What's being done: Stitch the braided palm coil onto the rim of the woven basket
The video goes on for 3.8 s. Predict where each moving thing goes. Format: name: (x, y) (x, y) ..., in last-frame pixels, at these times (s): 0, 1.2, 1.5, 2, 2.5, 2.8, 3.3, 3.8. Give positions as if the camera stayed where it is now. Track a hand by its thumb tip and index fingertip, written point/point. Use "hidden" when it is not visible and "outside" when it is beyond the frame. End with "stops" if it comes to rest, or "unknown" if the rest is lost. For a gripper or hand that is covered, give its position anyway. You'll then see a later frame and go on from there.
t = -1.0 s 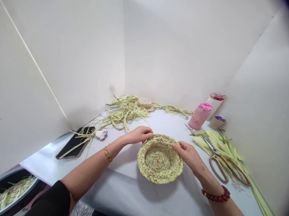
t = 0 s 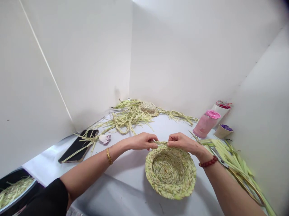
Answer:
long braided palm rope: (125, 127) (121, 131) (117, 135) stops
needle with white thread: hidden hidden hidden hidden hidden hidden (178, 139) (172, 146)
left hand: (156, 146)/(155, 147) (155, 139)/(156, 138) (172, 144)/(169, 148) (166, 144)/(165, 147) (165, 146)/(160, 150) (165, 143)/(163, 146) (163, 140)/(163, 144) (163, 142)/(164, 145)
right hand: (167, 146)/(172, 147) (179, 147)/(183, 152) (179, 147)/(183, 153) (174, 147)/(177, 152) (174, 147)/(178, 152) (174, 145)/(179, 151) (182, 137)/(179, 140) (175, 147)/(174, 150)

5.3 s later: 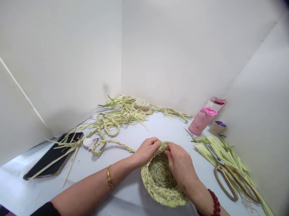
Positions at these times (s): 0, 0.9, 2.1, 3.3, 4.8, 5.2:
needle with white thread: hidden hidden hidden (161, 142) (171, 122) (200, 102)
right hand: (170, 151)/(168, 156) (169, 151)/(167, 156) (171, 152)/(170, 156) (166, 142)/(166, 144) (174, 122)/(174, 125) (202, 102)/(204, 103)

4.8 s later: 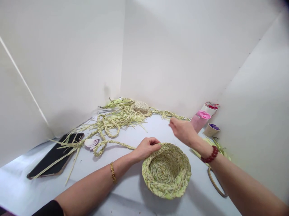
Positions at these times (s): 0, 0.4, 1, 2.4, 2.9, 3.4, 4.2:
woven palm basket: (166, 170) (167, 171) (166, 170) (166, 173) (170, 176) (169, 172) (168, 172)
needle with white thread: (169, 125) (195, 107) (241, 97) hidden hidden hidden (180, 134)
left hand: (161, 148)/(161, 149) (162, 148)/(160, 150) (160, 148)/(159, 150) (161, 148)/(157, 148) (166, 147)/(163, 149) (164, 145)/(165, 144) (163, 145)/(162, 148)
right hand: (172, 124)/(172, 127) (197, 107)/(199, 108) (246, 98)/(246, 98) (175, 145)/(174, 151) (176, 145)/(177, 149) (170, 144)/(173, 148) (182, 139)/(176, 137)

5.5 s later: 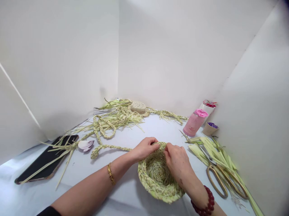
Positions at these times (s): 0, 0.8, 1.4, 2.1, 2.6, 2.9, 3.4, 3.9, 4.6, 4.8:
woven palm basket: (161, 172) (161, 173) (160, 174) (160, 173) (163, 173) (162, 169) (166, 178) (165, 178) (165, 174) (165, 174)
needle with white thread: hidden hidden hidden hidden (159, 142) (157, 138) (219, 116) (160, 143) (169, 133) (172, 150)
right hand: (169, 151)/(166, 154) (168, 151)/(166, 156) (169, 151)/(166, 155) (169, 150)/(166, 154) (163, 141)/(162, 144) (159, 135)/(159, 137) (234, 88)/(234, 87) (163, 145)/(163, 144) (170, 134)/(170, 135) (175, 151)/(176, 152)

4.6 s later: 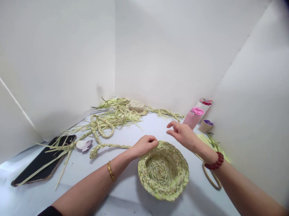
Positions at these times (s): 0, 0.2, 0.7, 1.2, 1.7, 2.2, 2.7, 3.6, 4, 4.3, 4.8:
woven palm basket: (163, 170) (164, 171) (166, 174) (166, 174) (168, 177) (168, 176) (167, 177) (168, 178) (169, 180) (160, 174) (159, 177)
long braided palm rope: (99, 145) (99, 145) (100, 146) (100, 145) (100, 146) (100, 146) (100, 146) (100, 145) (101, 144) (102, 142) (105, 141)
needle with white thread: (168, 131) (170, 147) (175, 145) (175, 146) (175, 129) (171, 142) (186, 130) (179, 129) hidden hidden hidden
left hand: (158, 144)/(156, 148) (158, 144)/(157, 148) (160, 145)/(158, 149) (161, 147)/(158, 152) (162, 148)/(162, 153) (161, 148)/(166, 150) (162, 148)/(163, 153) (160, 148)/(159, 153) (159, 141)/(157, 151) (157, 145)/(152, 148) (157, 142)/(153, 149)
right hand: (168, 132)/(168, 133) (173, 148)/(173, 149) (176, 146)/(178, 148) (181, 147)/(181, 150) (173, 128)/(170, 131) (171, 143)/(174, 145) (188, 131)/(198, 135) (182, 130)/(184, 128) (171, 148)/(172, 155) (171, 147)/(170, 154) (170, 148)/(173, 156)

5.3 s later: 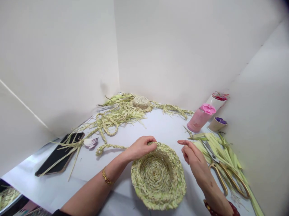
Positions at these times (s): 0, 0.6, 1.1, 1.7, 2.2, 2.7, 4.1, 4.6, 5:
needle with white thread: (180, 143) hidden hidden hidden hidden hidden (155, 144) (168, 121) hidden
right hand: (186, 147)/(181, 143) (189, 159)/(186, 148) (165, 154)/(162, 159) (164, 155)/(161, 159) (164, 154)/(161, 156) (163, 157)/(163, 161) (160, 143)/(159, 146) (169, 111)/(172, 117) unknown

